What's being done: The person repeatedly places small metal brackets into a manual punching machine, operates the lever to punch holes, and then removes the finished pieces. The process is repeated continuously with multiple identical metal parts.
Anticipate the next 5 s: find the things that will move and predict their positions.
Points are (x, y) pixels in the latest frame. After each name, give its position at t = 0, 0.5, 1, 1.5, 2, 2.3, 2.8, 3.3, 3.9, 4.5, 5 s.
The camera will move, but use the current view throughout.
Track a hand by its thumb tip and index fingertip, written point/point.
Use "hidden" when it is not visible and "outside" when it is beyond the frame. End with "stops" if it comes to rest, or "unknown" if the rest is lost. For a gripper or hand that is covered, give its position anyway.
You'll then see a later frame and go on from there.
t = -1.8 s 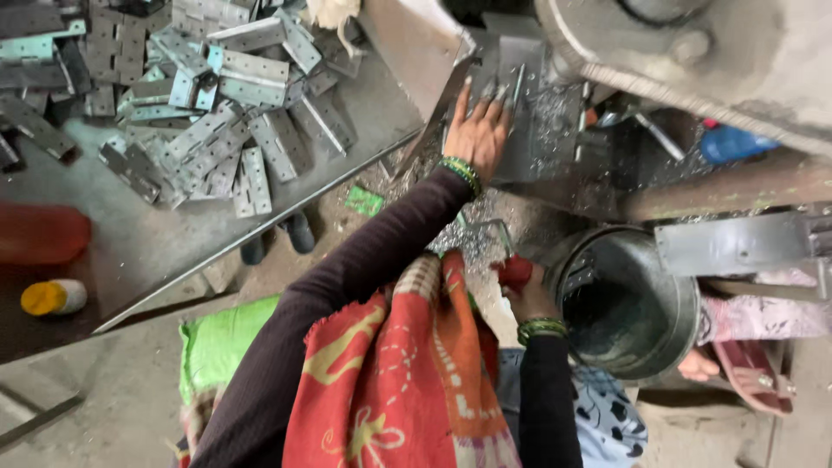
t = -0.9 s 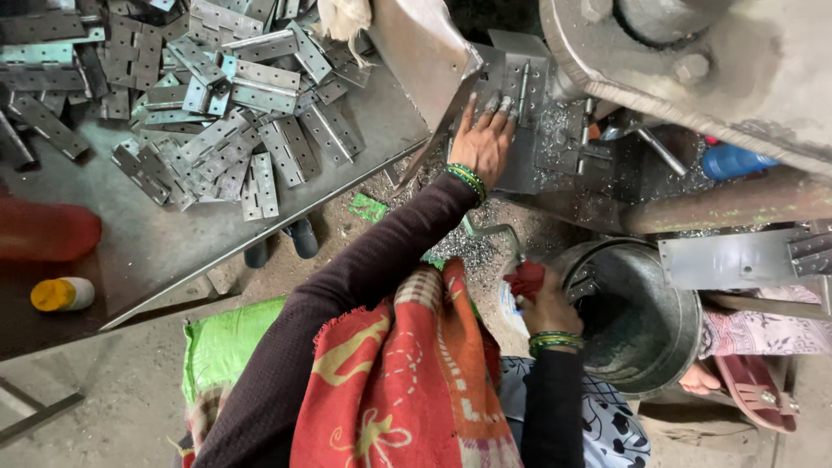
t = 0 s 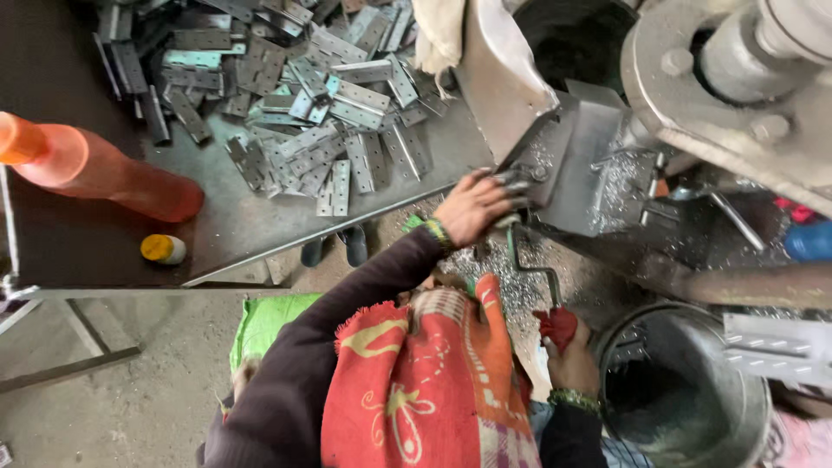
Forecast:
metal crank handle with red cloth grip: (555, 295) (553, 294) (552, 292) (556, 296) (566, 296) (567, 297) (575, 291) (569, 294) (554, 295) stops
steel hinge with holes: (406, 149) (406, 147) (403, 146) (556, 197) (576, 201) (579, 196) (563, 133) hidden hidden hidden hidden
steel hinge with holes: (367, 161) (367, 161) (367, 161) (367, 161) (367, 161) (367, 161) (367, 161) (367, 161) (371, 159) (379, 175) (385, 174)
steel hinge with holes: (334, 189) (334, 189) (334, 189) (334, 189) (334, 189) (334, 189) (334, 189) (334, 189) (329, 193) (325, 197) (383, 196)
left hand: (511, 222)/(524, 198) (414, 166)/(404, 120) (419, 161)/(399, 142) (534, 188)/(534, 184) (560, 231)/(574, 187) (559, 224)/(576, 184) (551, 216)/(567, 192) (522, 247)/(533, 232) (375, 175)/(352, 131) (377, 184)/(378, 149) (381, 181)/(389, 159)
right hand: (547, 338)/(578, 316) (544, 340)/(579, 318) (546, 340)/(580, 316) (546, 340)/(581, 317) (556, 337)/(589, 316) (559, 336)/(589, 315) (570, 334)/(602, 317) (563, 335)/(599, 314) (542, 334)/(579, 321) stops

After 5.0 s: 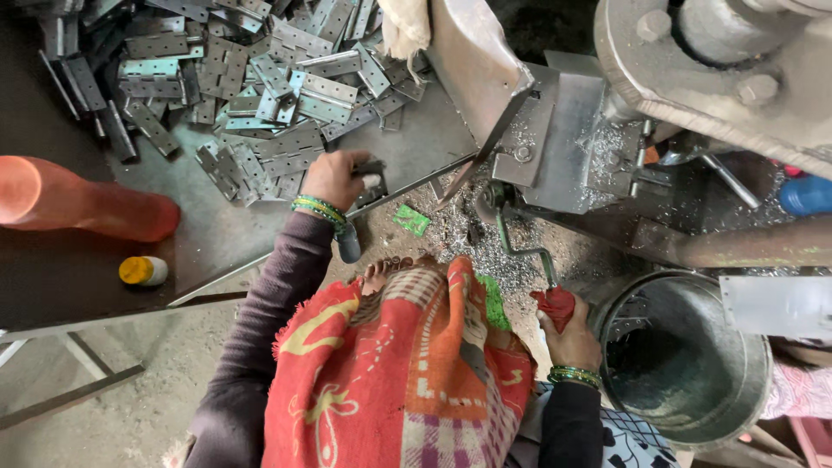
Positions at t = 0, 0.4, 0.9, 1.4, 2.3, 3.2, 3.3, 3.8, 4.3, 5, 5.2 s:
metal crank handle with red cloth grip: (549, 274) (551, 275) (564, 269) (556, 275) (562, 274) (563, 274) (566, 272) (560, 275) (548, 273) (550, 273) (567, 265)
steel hinge with holes: (365, 168) (534, 164) (565, 176) (567, 162) (571, 148) (579, 118) (580, 117) (581, 114) (569, 232) (564, 177) (568, 165)
steel hinge with holes: (365, 191) (318, 199) stops
left hand: (363, 175)/(368, 151) (514, 184)/(549, 169) (548, 203)/(554, 167) (543, 197)/(552, 165) (554, 175)/(560, 145) (557, 153)/(569, 126) (554, 151)/(569, 128) (563, 148)/(576, 109) (544, 221)/(564, 215) (561, 223)/(552, 169) (554, 189)/(555, 163)
right hand: (539, 313)/(576, 295) (541, 312)/(576, 293) (557, 310)/(590, 295) (547, 308)/(582, 289) (555, 316)/(590, 298) (561, 322)/(592, 298) (571, 325)/(601, 303) (557, 324)/(590, 301) (538, 310)/(576, 293) (541, 312)/(575, 294) (570, 314)/(598, 295)

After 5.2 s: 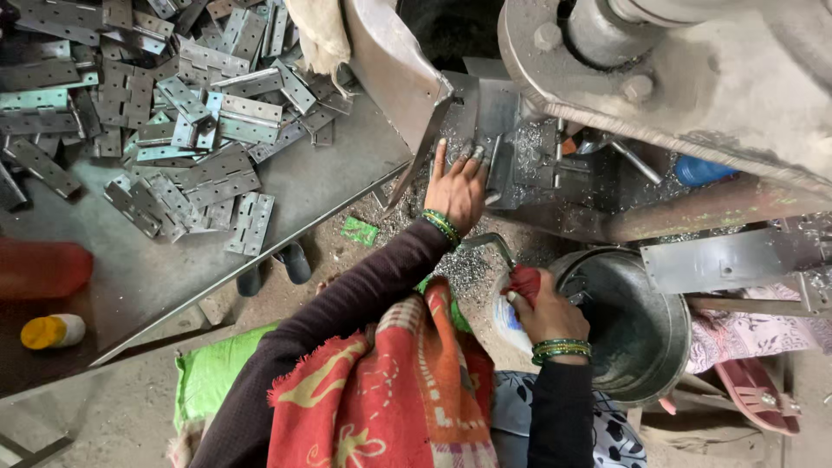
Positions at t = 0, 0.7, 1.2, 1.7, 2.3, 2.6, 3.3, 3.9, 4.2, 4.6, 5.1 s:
metal crank handle with red cloth grip: (507, 256) (506, 262) (508, 259) (509, 258) (509, 260) (496, 268) (497, 270) (493, 263) stops
steel hinge with holes: (494, 164) (493, 161) (495, 148) (495, 147) (497, 140) (498, 130) (500, 112) hidden hidden hidden hidden
steel hinge with holes: (250, 224) (250, 224) (250, 224) (250, 224) (250, 224) (250, 224) (250, 224) (250, 224) (242, 197) (242, 198) (471, 175)
left hand: (484, 187)/(483, 162) (480, 186)/(482, 166) (477, 179)/(485, 154) (481, 180)/(484, 160) (479, 174)/(487, 145) (487, 163)/(492, 136) (487, 173)/(495, 148) (439, 210)/(452, 189) (271, 198)/(246, 183) (264, 208)/(248, 192) (475, 169)/(457, 158)
right hand: (515, 302)/(538, 280) (509, 301)/(533, 279) (517, 305)/(542, 280) (516, 301)/(541, 280) (514, 309)/(542, 287) (492, 306)/(520, 280) (495, 313)/(520, 286) (493, 305)/(523, 283) stops

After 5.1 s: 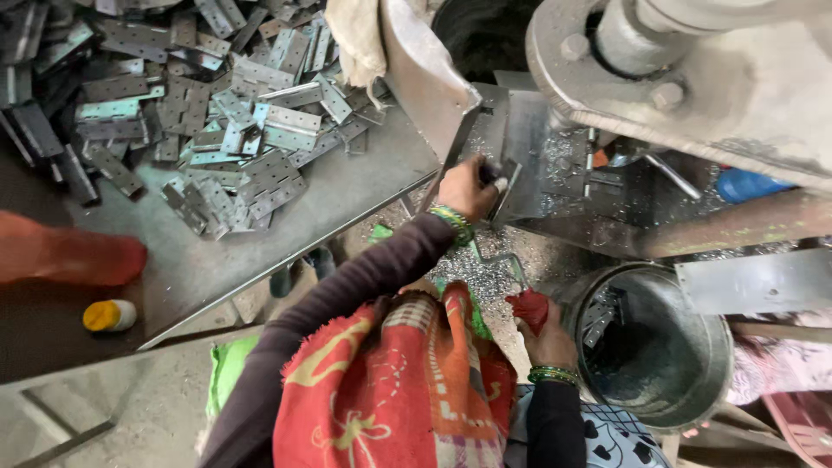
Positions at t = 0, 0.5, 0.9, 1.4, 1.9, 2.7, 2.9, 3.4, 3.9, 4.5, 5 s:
steel hinge with holes: (501, 186) (524, 184) (522, 167) (522, 174) (522, 175) (525, 158) (526, 151) (528, 139) (531, 124) stops
left hand: (504, 181)/(487, 169) (513, 213)/(516, 169) (511, 196)/(515, 156) (517, 205)/(514, 167) (512, 206)/(512, 171) (510, 189)/(516, 160) (507, 187)/(516, 157) (517, 171)/(528, 138) (511, 162)/(523, 137) (513, 160)/(522, 134) (509, 167)/(520, 140)
right hand: (517, 320)/(550, 297) (531, 315)/(563, 297) (521, 315)/(550, 291) (519, 315)/(550, 298) (532, 311)/(564, 295) (517, 320)/(546, 297) (539, 323)/(567, 297) (529, 323)/(556, 295) (522, 329)/(549, 303) (520, 329)/(546, 298) (519, 328)/(545, 296)

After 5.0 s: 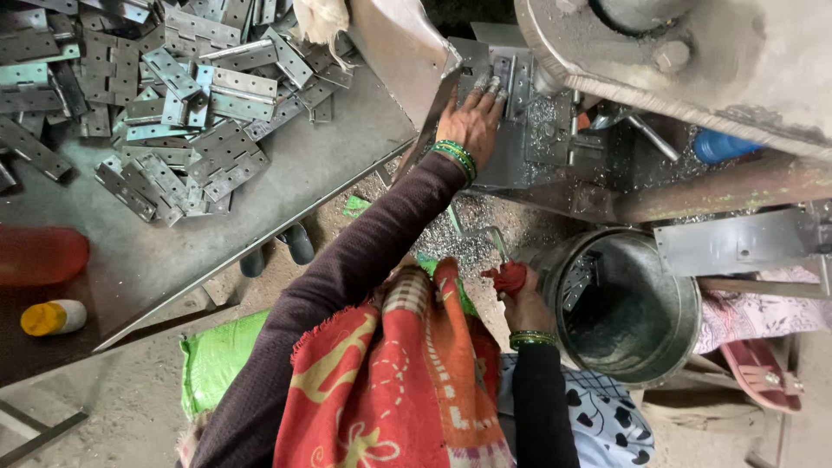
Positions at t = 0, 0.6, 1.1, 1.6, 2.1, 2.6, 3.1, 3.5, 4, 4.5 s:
metal crank handle with red cloth grip: (502, 250) (512, 238) (500, 241) (500, 242) (515, 234) (512, 239) (505, 245) (503, 246) (507, 246) (516, 239)
steel hinge with holes: (511, 86) (501, 171) (509, 138) (526, 159) (500, 137) (503, 134) (499, 134) (503, 118) (502, 118) (504, 105)
left hand: (487, 129)/(499, 98) (490, 203)/(489, 175) (521, 143)/(504, 115) (503, 193)/(523, 146) (494, 168)/(494, 126) (485, 167)/(490, 136) (482, 163)/(491, 135) (488, 149)/(494, 119) (483, 153)/(489, 128) (491, 135)/(496, 111)
right hand: (499, 295)/(525, 261) (516, 286)/(543, 254) (498, 284)/(525, 259) (499, 286)/(527, 262) (524, 284)/(550, 260) (517, 287)/(542, 256) (502, 287)/(530, 262) (501, 284)/(529, 262) (505, 286)/(533, 259) (523, 286)/(549, 261)

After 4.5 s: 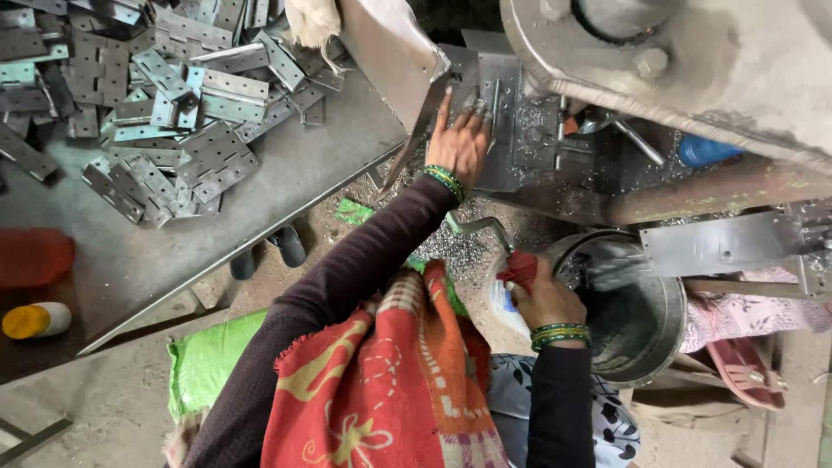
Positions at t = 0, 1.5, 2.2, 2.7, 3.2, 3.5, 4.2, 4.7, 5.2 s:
metal crank handle with red cloth grip: (506, 242) (490, 252) (490, 245) (488, 246) (491, 247) stops
steel hinge with holes: (494, 110) (498, 90) hidden hidden hidden hidden hidden hidden hidden
steel hinge with holes: (235, 97) (235, 97) (235, 97) (225, 94) (450, 164) (490, 161) (489, 134) (489, 137) (493, 123)
left hand: (481, 140)/(486, 116) (481, 144)/(490, 119) (411, 187)/(423, 166) (250, 116)/(238, 77) (434, 182)/(450, 164) (490, 209)/(487, 160) (479, 171)/(480, 132) (473, 174)/(480, 137) (481, 152)/(488, 118)
right hand: (513, 289)/(539, 264) (491, 297)/(518, 269) (488, 289)/(516, 262) (488, 291)/(516, 265) (488, 291)/(516, 265) (489, 290)/(519, 265) stops

